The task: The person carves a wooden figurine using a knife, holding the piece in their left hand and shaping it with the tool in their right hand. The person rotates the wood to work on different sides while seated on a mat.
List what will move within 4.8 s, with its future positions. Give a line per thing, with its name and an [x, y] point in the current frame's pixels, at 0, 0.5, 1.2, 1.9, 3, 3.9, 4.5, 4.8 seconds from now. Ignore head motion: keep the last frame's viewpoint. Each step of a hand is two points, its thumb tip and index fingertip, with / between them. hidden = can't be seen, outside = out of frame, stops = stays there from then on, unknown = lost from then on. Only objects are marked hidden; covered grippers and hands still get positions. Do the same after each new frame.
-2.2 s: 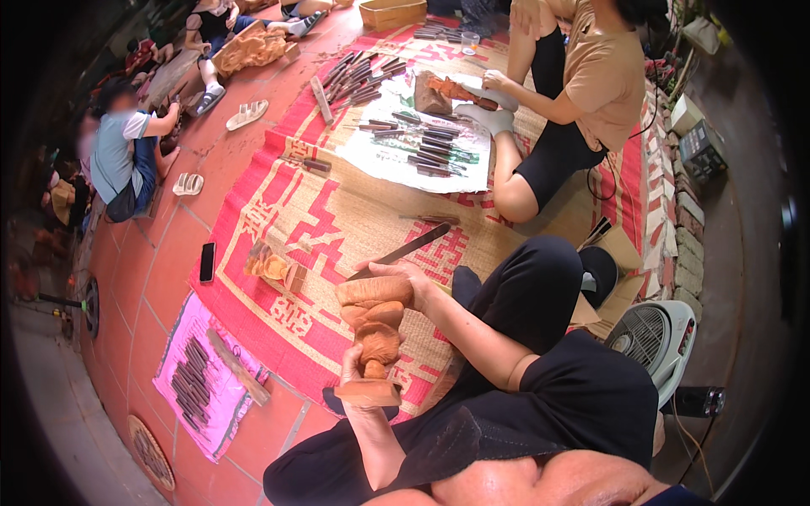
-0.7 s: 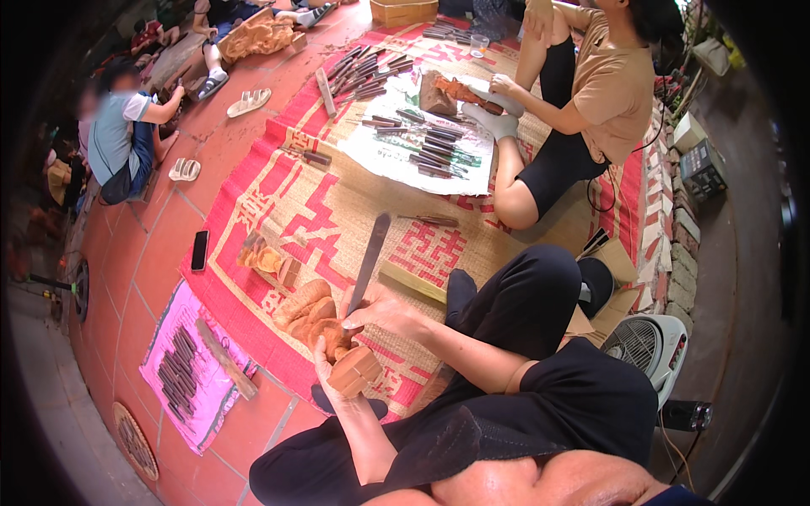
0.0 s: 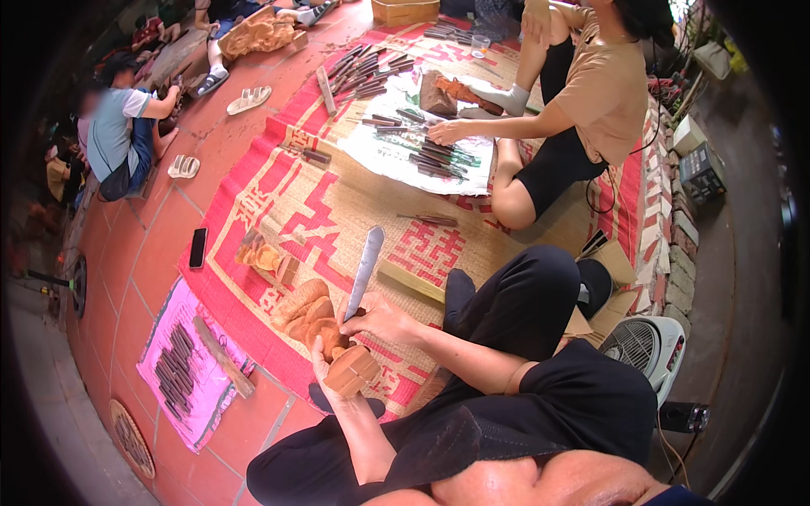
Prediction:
long flat steel carving knife: [362, 276] [361, 273] [364, 276] [363, 271] [371, 268] [369, 271] [382, 266] [374, 276]
right hand: [345, 330]/[343, 327] [345, 328]/[346, 328] [344, 329]/[347, 328] [345, 326]/[345, 325] [347, 318]/[346, 321] [347, 320]/[344, 319] [354, 303]/[350, 303] [355, 304]/[355, 305]

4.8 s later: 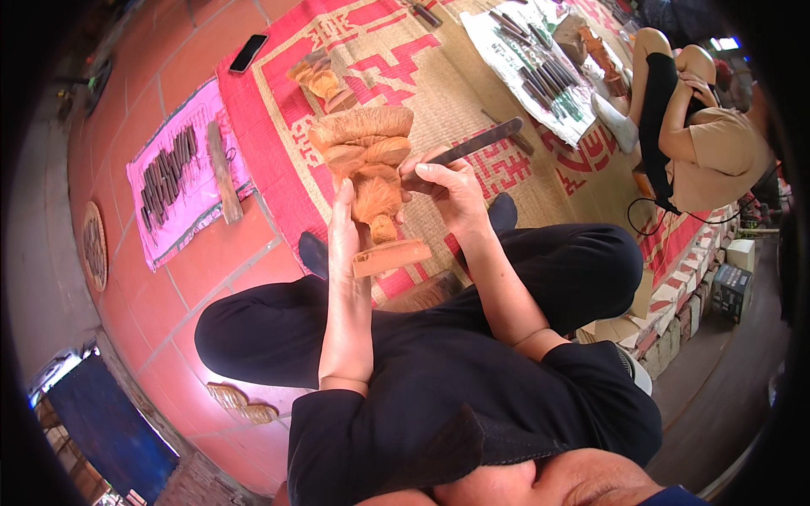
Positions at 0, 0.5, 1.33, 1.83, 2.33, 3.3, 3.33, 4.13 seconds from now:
left hand: [344, 180]/[380, 166] [342, 186]/[371, 164] [368, 186]/[362, 163] [367, 183]/[360, 163] [363, 179]/[368, 166] stops
right hand: [423, 167]/[421, 169] [421, 181]/[422, 179] [416, 182]/[414, 177] [411, 184]/[413, 178] [419, 176]/[418, 171] [411, 181]/[407, 175] [414, 180]/[409, 174] [416, 176]/[408, 168]

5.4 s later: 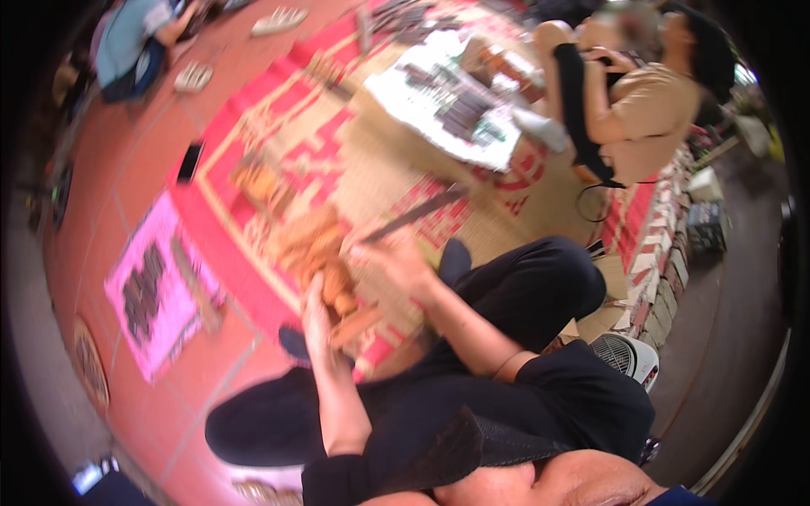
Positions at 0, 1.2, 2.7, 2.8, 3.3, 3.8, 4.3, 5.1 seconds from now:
long flat steel carving knife: [408, 218] [387, 223] [388, 222] [383, 225] [390, 218] [394, 215] [389, 219] [395, 214]
left hand: [315, 271]/[325, 264] [312, 270]/[318, 261] [320, 274]/[314, 259] stops

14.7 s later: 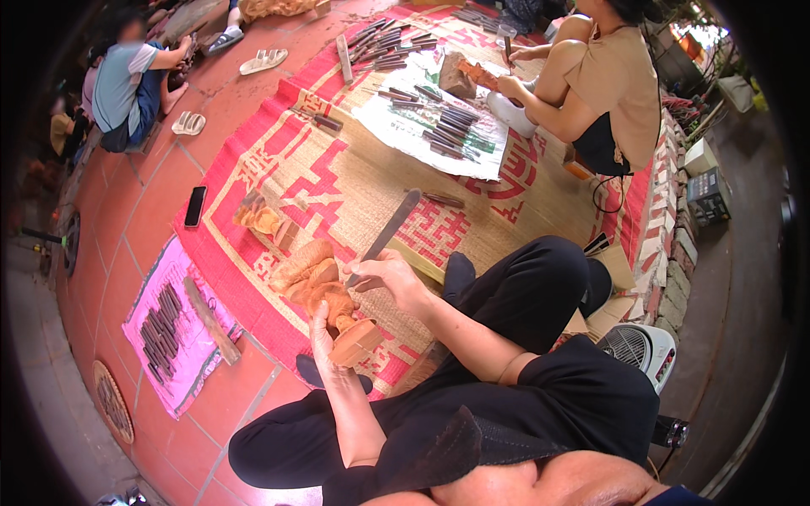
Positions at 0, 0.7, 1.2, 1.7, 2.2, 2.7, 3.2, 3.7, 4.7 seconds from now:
left hand: [317, 302]/[330, 294] [328, 304]/[327, 288] [319, 306]/[321, 288] [332, 304]/[324, 289] [330, 301]/[326, 293] [337, 305]/[324, 290] [343, 310]/[320, 290] [342, 314]/[319, 290] [333, 307]/[324, 292]
right hand: [356, 270]/[347, 271] [367, 259]/[361, 261] [369, 261]/[364, 263] [359, 268]/[351, 269] [355, 275]/[348, 277] stops

